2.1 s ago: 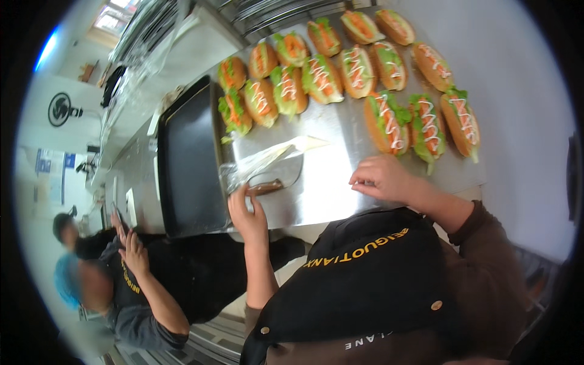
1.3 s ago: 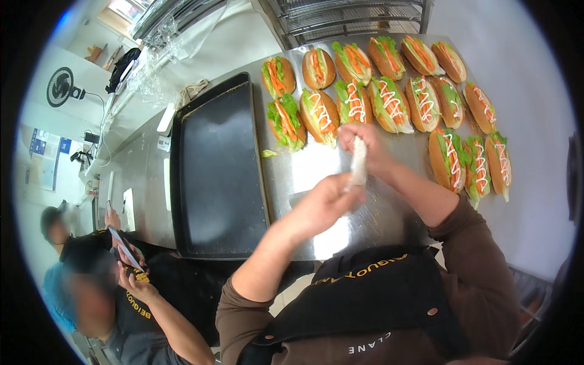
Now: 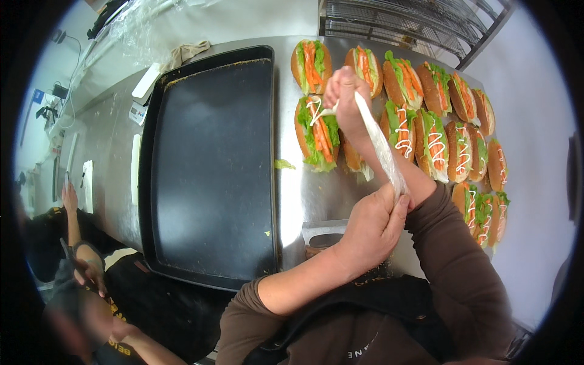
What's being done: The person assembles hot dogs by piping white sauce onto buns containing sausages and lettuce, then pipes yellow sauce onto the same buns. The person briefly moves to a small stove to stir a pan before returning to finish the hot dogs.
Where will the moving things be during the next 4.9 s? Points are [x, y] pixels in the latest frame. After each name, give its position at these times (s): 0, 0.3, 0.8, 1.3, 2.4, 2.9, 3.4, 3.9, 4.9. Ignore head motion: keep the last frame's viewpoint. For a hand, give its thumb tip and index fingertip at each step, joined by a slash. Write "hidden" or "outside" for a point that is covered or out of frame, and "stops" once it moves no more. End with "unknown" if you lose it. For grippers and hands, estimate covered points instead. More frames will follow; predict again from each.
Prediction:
clear piping bag of white sauce: [372, 130] [378, 149] [396, 123] [339, 56] [398, 74] [392, 63] [409, 80] [427, 107] [454, 161]
left hand: [403, 197]/[406, 203] [410, 219]/[411, 222] [404, 202]/[409, 199] [359, 93]/[364, 92] [401, 134]/[407, 132] [401, 102]/[407, 100] [424, 140]/[432, 132] [420, 181]/[420, 167] [316, 126]/[322, 121]
right hand: [349, 68]/[339, 99] [352, 87]/[347, 119] [389, 57]/[376, 81] [324, 1]/[315, 22] [396, 17]/[381, 30] [381, 11]/[370, 27] [388, 24]/[383, 46] [421, 45]/[409, 64] [449, 98]/[433, 119]

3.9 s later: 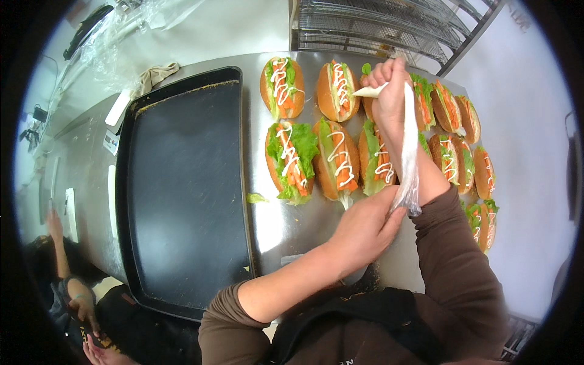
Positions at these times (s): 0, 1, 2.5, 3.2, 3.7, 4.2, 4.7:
clear piping bag of white sauce: [410, 132] [436, 190] [455, 158] [414, 109] [441, 134] [455, 137] [464, 123]
left hand: [403, 212]/[402, 196] [288, 156]/[294, 150] [288, 161]/[290, 154] [315, 236]/[330, 225] [317, 255]/[332, 246] [311, 276]/[322, 266] [291, 306]/[286, 301]
right hand: [402, 57]/[388, 79] [434, 116]/[416, 141] [462, 86]/[443, 101] [422, 44]/[409, 60] [422, 58]/[412, 79] [452, 76]/[440, 86] [465, 63]/[453, 75]

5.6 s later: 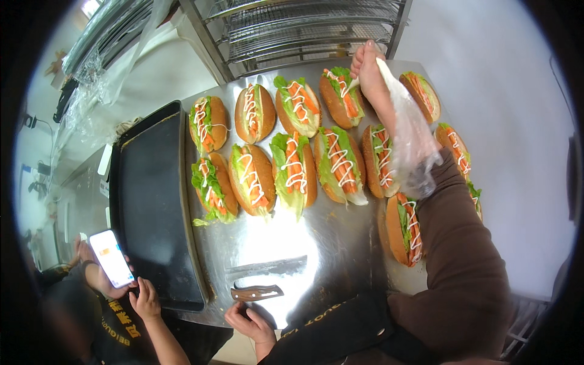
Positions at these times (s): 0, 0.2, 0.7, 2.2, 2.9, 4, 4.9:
clear piping bag of white sauce: [403, 109] [403, 117] [431, 99] [422, 101] [415, 109] [424, 105] [448, 170]
left hand: [249, 309]/[242, 306] [249, 308]/[244, 305] [257, 301]/[248, 298] [246, 305]/[243, 304] [249, 306]/[245, 310] [248, 310]/[244, 312] [239, 309]/[239, 306]
right hand: [365, 40]/[362, 63] [374, 61]/[376, 82] [396, 57]/[397, 73] [418, 59]/[416, 83] [389, 53]/[386, 81] [396, 52]/[397, 78] [437, 86]/[422, 105]

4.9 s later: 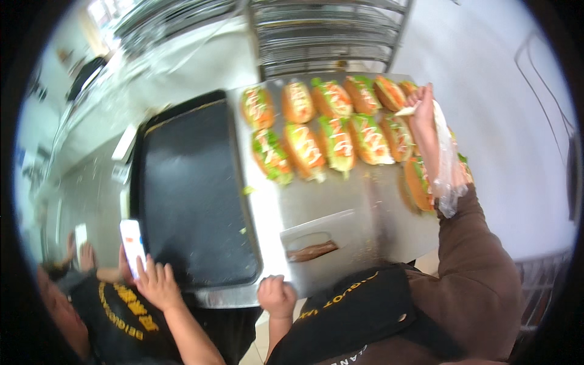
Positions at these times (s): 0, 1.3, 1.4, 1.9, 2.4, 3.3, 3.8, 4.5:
clear piping bag of white sauce: [442, 137] [427, 101] [428, 100] [435, 113] [436, 99] [451, 122] [460, 123] [347, 280]
right hand: [428, 84]/[420, 96] [408, 58]/[404, 71] [411, 60]/[407, 73] [411, 68]/[410, 84] [427, 59]/[421, 70] [436, 78]/[432, 92] [439, 85]/[433, 93] [333, 232]/[334, 225]

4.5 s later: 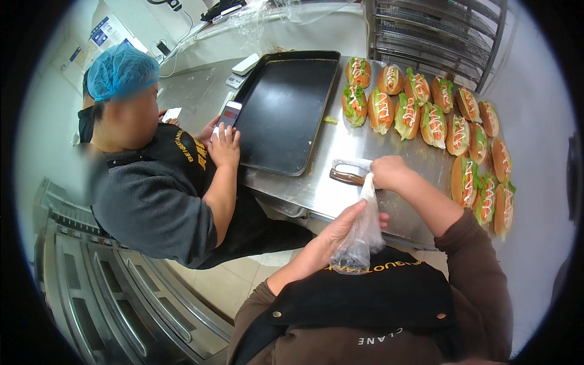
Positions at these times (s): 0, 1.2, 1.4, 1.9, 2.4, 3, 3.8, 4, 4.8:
clear piping bag of white sauce: [364, 219] outside outside outside outside hidden hidden hidden hidden
left hand: [362, 202]/[380, 203] [275, 362]/[274, 357] outside outside outside unknown
right hand: [375, 178]/[379, 176] [330, 237]/[325, 234] [301, 324]/[297, 323] outside/[265, 362] outside unknown

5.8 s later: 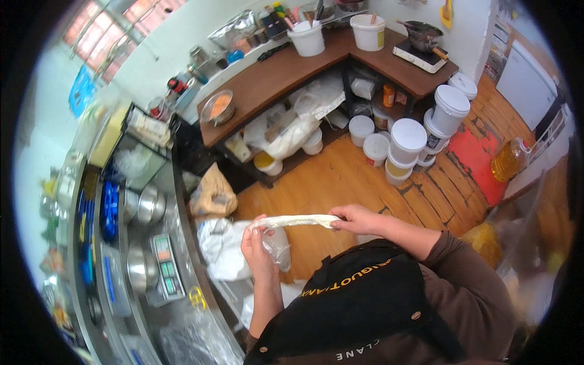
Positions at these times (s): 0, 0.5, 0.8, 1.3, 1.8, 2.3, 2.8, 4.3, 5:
clear piping bag of white sauce: [287, 221] [289, 118] [282, 100] [216, 111] hidden hidden hidden hidden hidden
purple-handled spatula: [406, 25] [406, 25] [406, 25] [406, 25] [406, 25] [406, 25] [400, 24] [446, 39] [442, 47]
left hand: [254, 228]/[262, 224] [273, 122]/[278, 123] [273, 108]/[276, 108] [221, 101]/[215, 101] [234, 77]/[229, 75] [308, 57]/[310, 56] [349, 56]/[351, 55] [406, 33]/[407, 32] [405, 33]/[408, 33]
right hand: [331, 226]/[329, 224] [313, 123]/[312, 127] [289, 99]/[290, 104] [247, 97]/[248, 96] [355, 80]/[356, 83] [411, 71]/[407, 74] [398, 29]/[401, 22] [447, 35]/[454, 37] [447, 47]/[448, 55]

